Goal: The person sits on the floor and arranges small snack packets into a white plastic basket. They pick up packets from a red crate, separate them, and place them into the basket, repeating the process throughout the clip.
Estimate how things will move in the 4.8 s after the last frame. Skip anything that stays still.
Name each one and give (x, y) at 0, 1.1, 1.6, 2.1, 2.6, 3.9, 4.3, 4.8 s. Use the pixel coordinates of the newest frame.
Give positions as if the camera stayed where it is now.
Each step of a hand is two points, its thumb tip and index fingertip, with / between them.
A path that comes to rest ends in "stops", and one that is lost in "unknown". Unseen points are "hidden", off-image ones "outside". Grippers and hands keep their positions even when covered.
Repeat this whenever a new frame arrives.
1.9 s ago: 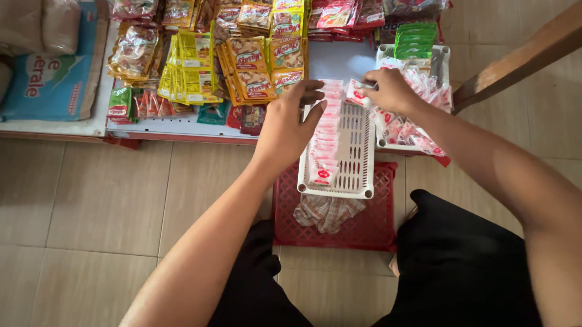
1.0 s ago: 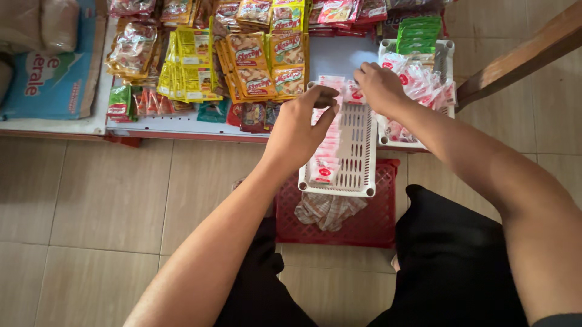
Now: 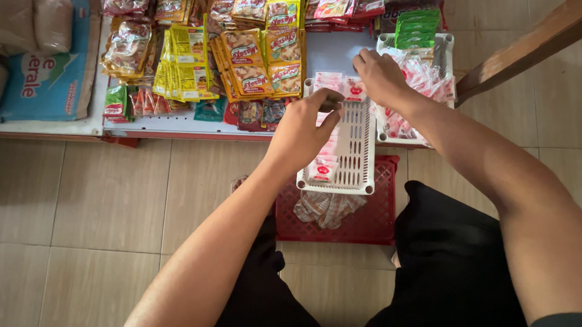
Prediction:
white and red Ajinomoto sachet: hidden hidden hidden hidden (389, 97) (367, 116) (371, 118) (373, 118)
white and red Ajinomoto sachet: hidden hidden hidden hidden (379, 98) (354, 121) stops
white and red Ajinomoto sachet: hidden hidden hidden hidden (372, 98) (349, 135) (346, 134) (342, 136)
left hand: (339, 112)/(339, 101) (351, 111)/(352, 100) (352, 111)/(352, 102) (337, 112)/(336, 103) (351, 109)/(335, 85) (347, 121)/(335, 105) stops
right hand: (362, 84)/(359, 68) (407, 121)/(374, 101) (392, 123)/(370, 104) (403, 110)/(383, 108) (403, 101)/(405, 85) (402, 115)/(385, 119) (404, 110)/(391, 116) (406, 109)/(394, 113)

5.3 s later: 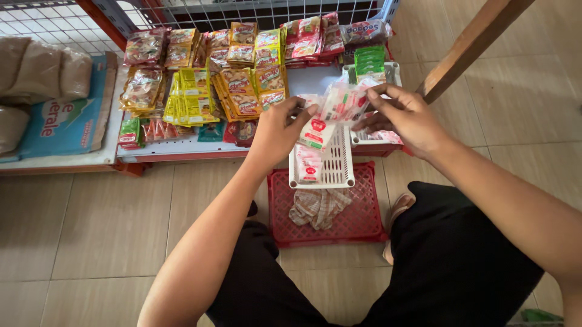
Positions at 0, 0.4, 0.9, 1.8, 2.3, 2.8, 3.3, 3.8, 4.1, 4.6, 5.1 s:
white and red Ajinomoto sachet: (347, 102) (350, 121) (353, 117) (360, 105) (341, 145) (356, 95) (334, 111) (331, 114) (329, 115) (327, 115) (320, 105)
white and red Ajinomoto sachet: (327, 114) (320, 127) (330, 135) (313, 117) (320, 119) (289, 103) (301, 102) (301, 104) (302, 104) (300, 104) (294, 110)
white and red Ajinomoto sachet: (317, 129) (316, 130) (328, 140) (307, 123) (315, 125) (285, 105) (297, 106) (297, 107) (299, 107) (297, 107) (291, 112)
left hand: (315, 109)/(305, 110) (311, 108)/(303, 126) (327, 115)/(324, 126) (310, 111)/(298, 107) (311, 115)/(304, 118) (282, 103)/(278, 97) (293, 101)/(286, 99) (294, 104)/(288, 101) (297, 103)/(292, 98) (295, 101)/(290, 97) (288, 98)/(282, 104)
right hand: (375, 96)/(364, 101) (373, 97)/(360, 109) (360, 116)/(364, 83) (377, 99)/(376, 94) (359, 136)/(352, 123) (356, 91)/(359, 84) (337, 107)/(338, 103) (332, 109)/(334, 106) (333, 108)/(332, 103) (331, 109)/(332, 102) (317, 65)/(313, 75)

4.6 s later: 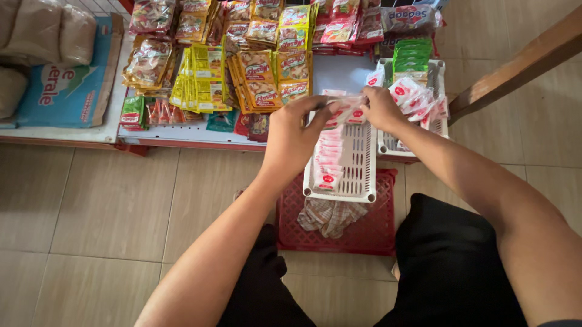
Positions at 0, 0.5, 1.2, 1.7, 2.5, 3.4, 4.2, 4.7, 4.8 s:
white and red Ajinomoto sachet: (337, 112) (329, 117) (341, 129) (345, 124) (370, 110) hidden hidden hidden hidden
white and red Ajinomoto sachet: (334, 114) (326, 118) (337, 132) (339, 127) (329, 109) (347, 111) stops
left hand: (333, 108)/(327, 101) (324, 103)/(315, 107) (339, 114)/(327, 115) (334, 109)/(333, 105) (323, 93)/(319, 94) (340, 99)/(336, 96) (344, 102)/(342, 97) (340, 102)/(336, 97) (340, 103)/(337, 98)
right hand: (362, 106)/(364, 98) (362, 64)/(355, 73) (354, 114)/(351, 111) (350, 122)/(346, 109) (373, 106)/(377, 103) (364, 133)/(365, 98) (353, 121)/(362, 92) (360, 119)/(362, 89) (355, 116)/(363, 87)

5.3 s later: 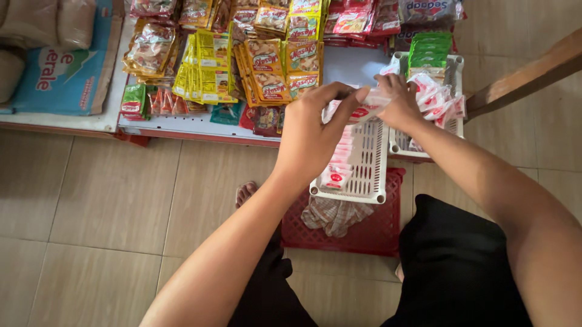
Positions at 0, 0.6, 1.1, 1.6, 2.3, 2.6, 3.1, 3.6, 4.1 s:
white and red Ajinomoto sachet: (363, 109) (365, 107) (367, 113) (392, 136) (384, 123) (377, 121) (378, 121) (392, 118) (388, 121)
left hand: (360, 97)/(354, 94) (362, 96)/(355, 94) (361, 88)/(356, 89) (385, 112)/(385, 117) (384, 155)/(369, 117) (374, 155)/(358, 121) (370, 152)/(357, 120) (377, 146)/(366, 140) (380, 144)/(366, 141)
right hand: (368, 110)/(375, 77) (377, 111)/(371, 83) (418, 64)/(381, 75) (425, 161)/(411, 149) (407, 149)/(400, 138) (391, 147)/(386, 143) (395, 142)/(389, 138) (408, 140)/(401, 130) (408, 142)/(400, 134)

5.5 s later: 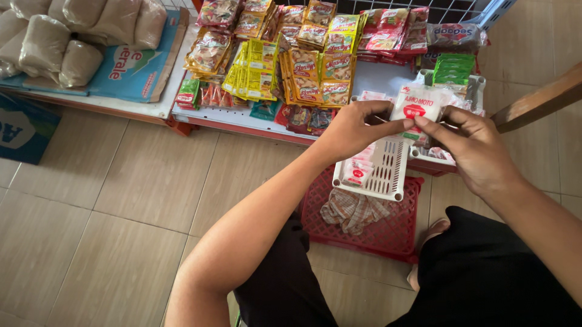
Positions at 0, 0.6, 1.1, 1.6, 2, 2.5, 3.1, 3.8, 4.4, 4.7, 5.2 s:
white and red Ajinomoto sachet: (416, 111) (413, 113) (412, 112) (410, 114) (425, 115) (402, 110) (395, 113) (400, 109) stops
bunch of white and red Ajinomoto sachets: hidden hidden hidden hidden (450, 94) (450, 94) (450, 94) (450, 94) (444, 102) (441, 106) (442, 108)
left hand: (406, 126)/(399, 121) (405, 127)/(400, 120) (399, 128)/(392, 123) (393, 128)/(385, 120) (393, 134)/(383, 120) (390, 120)/(384, 99) (382, 119)/(378, 104) (386, 117)/(386, 106) (400, 116)/(402, 111) (399, 118)/(400, 113) (388, 118)/(389, 112)
right hand: (425, 124)/(418, 116) (425, 123)/(416, 118) (421, 125)/(414, 121) (417, 123)/(414, 114) (416, 126)/(413, 120) (409, 110)/(407, 101) (395, 123)/(398, 116) (418, 105)/(421, 93) (449, 108)/(462, 90) (440, 108)/(455, 99) (438, 110)/(447, 106)

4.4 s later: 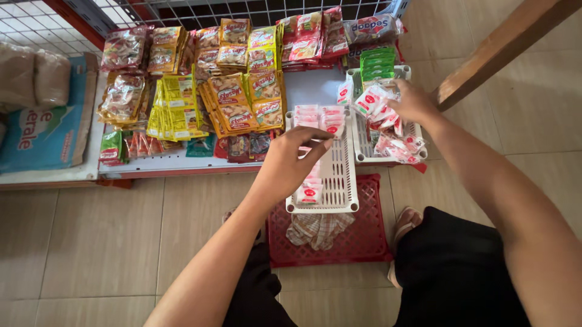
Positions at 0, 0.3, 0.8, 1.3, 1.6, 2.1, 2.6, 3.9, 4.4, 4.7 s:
bunch of white and red Ajinomoto sachets: (376, 104) (376, 108) (375, 113) (342, 129) (310, 157) (281, 158) (275, 167) (285, 176) (277, 173) (279, 174)
left hand: (329, 144)/(330, 136) (329, 146)/(329, 138) (319, 147)/(320, 138) (333, 157)/(296, 110) (322, 151)/(320, 144) (314, 156)/(310, 145) (316, 161)/(308, 156) (312, 163)/(290, 159) (302, 156)/(287, 147) (301, 156)/(288, 146)
right hand: (387, 102)/(396, 82) (380, 103)/(391, 91) (378, 107)/(385, 100) (350, 114)/(345, 111) (334, 133)/(325, 129) (311, 121)/(303, 122) (313, 114)/(309, 113) (323, 136)/(317, 129) (322, 134)/(318, 124) (320, 133)/(316, 130)

